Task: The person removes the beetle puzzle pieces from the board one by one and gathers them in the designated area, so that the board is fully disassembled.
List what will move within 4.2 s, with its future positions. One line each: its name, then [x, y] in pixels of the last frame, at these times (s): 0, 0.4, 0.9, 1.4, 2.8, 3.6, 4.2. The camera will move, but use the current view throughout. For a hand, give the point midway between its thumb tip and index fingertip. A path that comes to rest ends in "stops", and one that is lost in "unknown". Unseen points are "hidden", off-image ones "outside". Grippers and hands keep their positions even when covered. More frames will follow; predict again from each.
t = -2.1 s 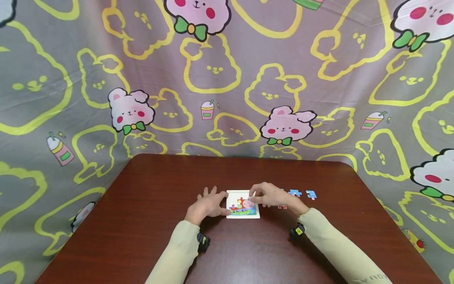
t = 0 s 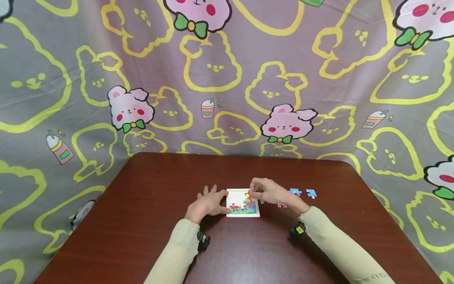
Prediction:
red, green and pink puzzle piece: [250, 196] [265, 193] [279, 193] [292, 201] [297, 206] stops
right hand: [251, 196] [267, 192] [282, 192] [295, 198] [267, 196] [252, 202] [253, 202]

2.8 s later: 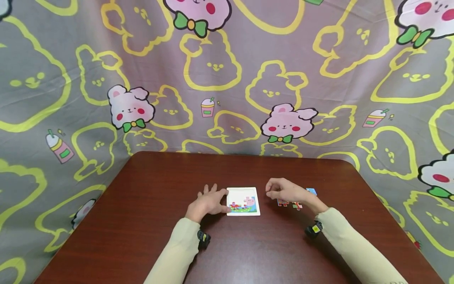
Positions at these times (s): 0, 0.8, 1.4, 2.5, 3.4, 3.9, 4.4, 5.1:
pink and blue puzzle piece: [250, 200] [250, 201] [250, 199] [257, 194] [286, 193] [301, 198] [311, 204] [314, 207]
right hand: [267, 195] [252, 201] [253, 201] [258, 196] [288, 195] [303, 201] [312, 203] [314, 204]

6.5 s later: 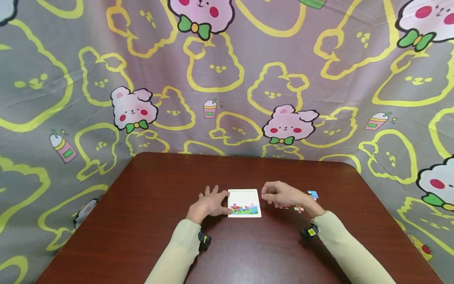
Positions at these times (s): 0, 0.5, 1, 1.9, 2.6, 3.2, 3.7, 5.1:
green and red corner puzzle piece: [235, 209] [235, 209] [235, 209] [235, 208] [236, 208] [240, 205] [257, 203] [287, 219]
right hand: [263, 199] [247, 204] [239, 209] [239, 210] [238, 207] [243, 204] [261, 204] [288, 218]

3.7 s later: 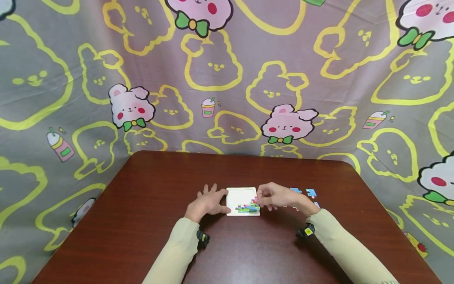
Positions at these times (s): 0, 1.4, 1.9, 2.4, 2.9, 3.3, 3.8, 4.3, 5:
green and red corner puzzle piece: [255, 203] [284, 219] stops
green and blue edge puzzle piece: [243, 209] [243, 209] [243, 209] [243, 209] [243, 209] [243, 209] [240, 211] [241, 210] [253, 205]
right hand: [259, 204] [285, 218] [280, 213] [261, 206] [248, 208] [244, 211] [244, 211] [244, 210] [259, 206]

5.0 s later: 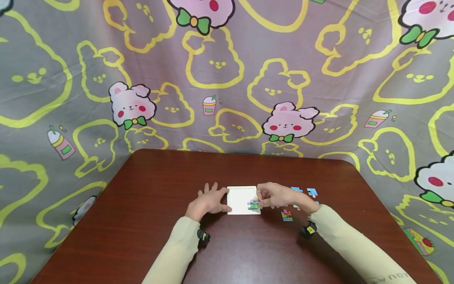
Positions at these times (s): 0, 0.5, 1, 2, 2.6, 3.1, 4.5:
green and blue edge puzzle piece: [254, 203] [271, 202] [289, 209] [302, 217] stops
blue and green corner puzzle piece: [253, 208] [253, 208] [253, 208] [253, 208] [253, 208] [252, 205] [260, 202]
right hand: [260, 204] [274, 202] [293, 208] [300, 213] [269, 200] [256, 205] [262, 200]

